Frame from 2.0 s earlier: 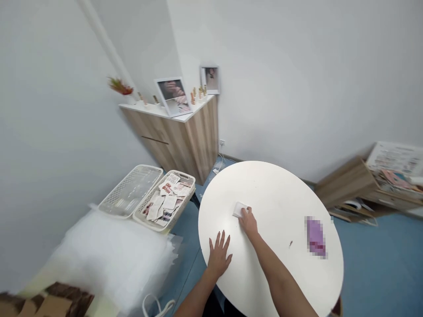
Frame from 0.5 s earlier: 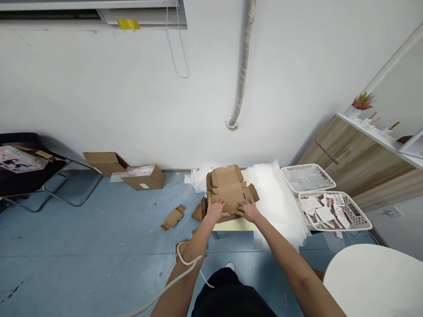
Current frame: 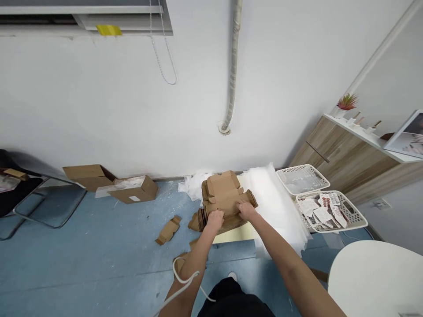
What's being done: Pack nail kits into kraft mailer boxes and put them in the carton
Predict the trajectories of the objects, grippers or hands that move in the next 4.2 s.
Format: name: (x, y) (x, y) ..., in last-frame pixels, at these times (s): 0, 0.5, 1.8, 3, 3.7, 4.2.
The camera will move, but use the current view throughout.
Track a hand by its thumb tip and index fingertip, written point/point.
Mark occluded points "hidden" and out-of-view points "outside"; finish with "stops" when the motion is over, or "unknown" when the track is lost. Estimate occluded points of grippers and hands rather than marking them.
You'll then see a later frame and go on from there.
kraft mailer box: (227, 198) (239, 190) outside outside outside outside
left hand: (222, 219)/(223, 217) (228, 205)/(235, 199) outside outside outside outside
right hand: (241, 213)/(238, 212) (253, 201)/(248, 200) outside outside outside outside

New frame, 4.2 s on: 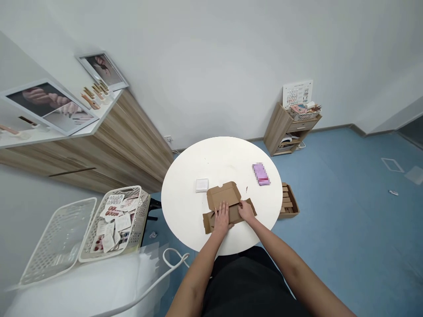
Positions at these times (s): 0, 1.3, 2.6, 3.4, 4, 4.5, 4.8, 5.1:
left hand: (231, 224)/(229, 203) (229, 228)/(229, 204) (231, 229)/(230, 203) (214, 223)/(213, 225) (220, 221)/(219, 221) (218, 218)/(222, 213) (209, 223)/(210, 223) (218, 220)/(219, 223)
right hand: (239, 206)/(237, 204) (252, 207)/(252, 206) (242, 212)/(243, 208) (241, 228)/(234, 201) stops

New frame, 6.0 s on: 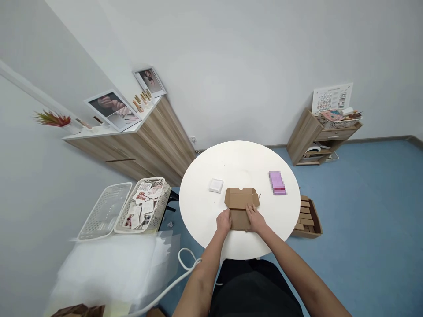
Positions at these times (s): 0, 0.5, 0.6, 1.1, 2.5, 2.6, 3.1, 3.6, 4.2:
white square nail kit case: (215, 186) (215, 185) (215, 186) (215, 187) (237, 201) (237, 201) (237, 201) hidden hidden
kraft mailer box: (241, 209) (239, 194) (240, 193) (239, 191) (239, 191) (239, 191) (239, 194) (241, 202) (241, 214)
left hand: (226, 218)/(230, 215) (216, 188)/(213, 187) (214, 186)/(209, 186) (215, 186)/(212, 188) (224, 179)/(222, 177) (226, 179)/(225, 178) (226, 184)/(226, 181) (226, 210)/(231, 200) (229, 231)/(229, 214)
right hand: (246, 234)/(244, 206) (244, 215)/(244, 192) (244, 213)/(243, 191) (243, 212)/(243, 188) (254, 179)/(253, 182) (252, 179)/(252, 182) (250, 181)/(249, 181) (259, 206)/(251, 198) (259, 228)/(252, 210)

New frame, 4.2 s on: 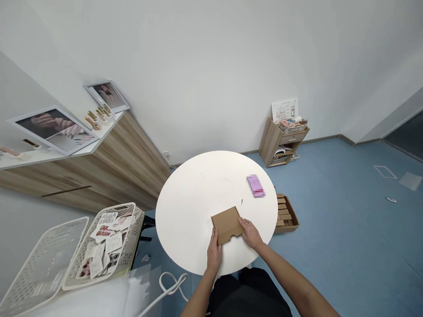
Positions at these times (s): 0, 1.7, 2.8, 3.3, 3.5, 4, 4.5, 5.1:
kraft mailer box: (227, 225) (224, 220) (224, 220) (230, 226) (242, 224) (315, 226) (312, 218) (287, 217)
left hand: (218, 245)/(216, 228) (209, 219)/(209, 214) (212, 232)/(211, 217) (218, 228)/(222, 221) (231, 226)/(233, 221) (300, 227)/(299, 217) (296, 234)/(291, 224) (279, 229)/(279, 219)
right hand: (247, 235)/(238, 218) (235, 213)/(232, 209) (240, 222)/(234, 210) (243, 233)/(240, 221) (256, 233)/(256, 220) (329, 235)/(327, 224) (325, 223)/(316, 217) (296, 220)/(291, 217)

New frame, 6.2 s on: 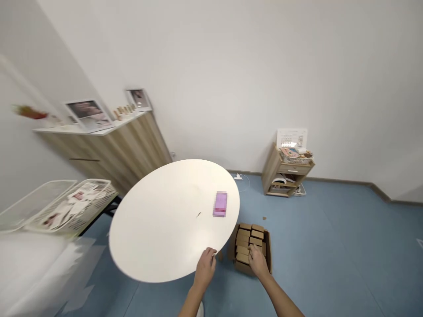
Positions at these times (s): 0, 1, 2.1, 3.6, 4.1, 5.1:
clear hinged plastic case: hidden hidden (13, 233) (126, 211) (135, 213) (156, 209)
left hand: (213, 256)/(219, 254) outside/(9, 294) (7, 255)/(11, 241) (107, 209)/(127, 201) (120, 208)/(137, 203) (141, 205)/(145, 202)
right hand: (252, 255)/(247, 252) (71, 260)/(73, 261) outside (109, 220)/(120, 206) (123, 219)/(131, 206) (154, 211)/(159, 212)

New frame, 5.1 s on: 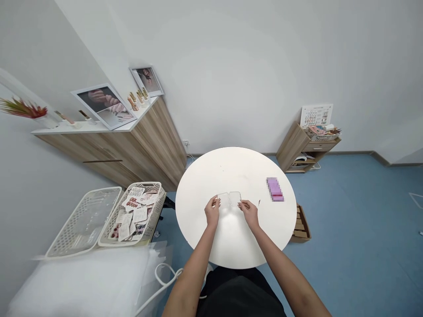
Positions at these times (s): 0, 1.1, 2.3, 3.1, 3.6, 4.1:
clear hinged plastic case: (229, 201) (229, 213) stops
card of dark press-on nails: hidden hidden (139, 212) (190, 211) (224, 213) (224, 214)
left hand: (219, 199)/(218, 196) (175, 222)/(175, 212) (145, 247)/(137, 237) (192, 219)/(185, 206) (223, 219)/(222, 208) (222, 221)/(222, 208)
right hand: (240, 202)/(239, 202) (219, 202)/(219, 203) (143, 223)/(135, 218) (192, 209)/(196, 207) (233, 205)/(233, 207) (246, 210)/(243, 209)

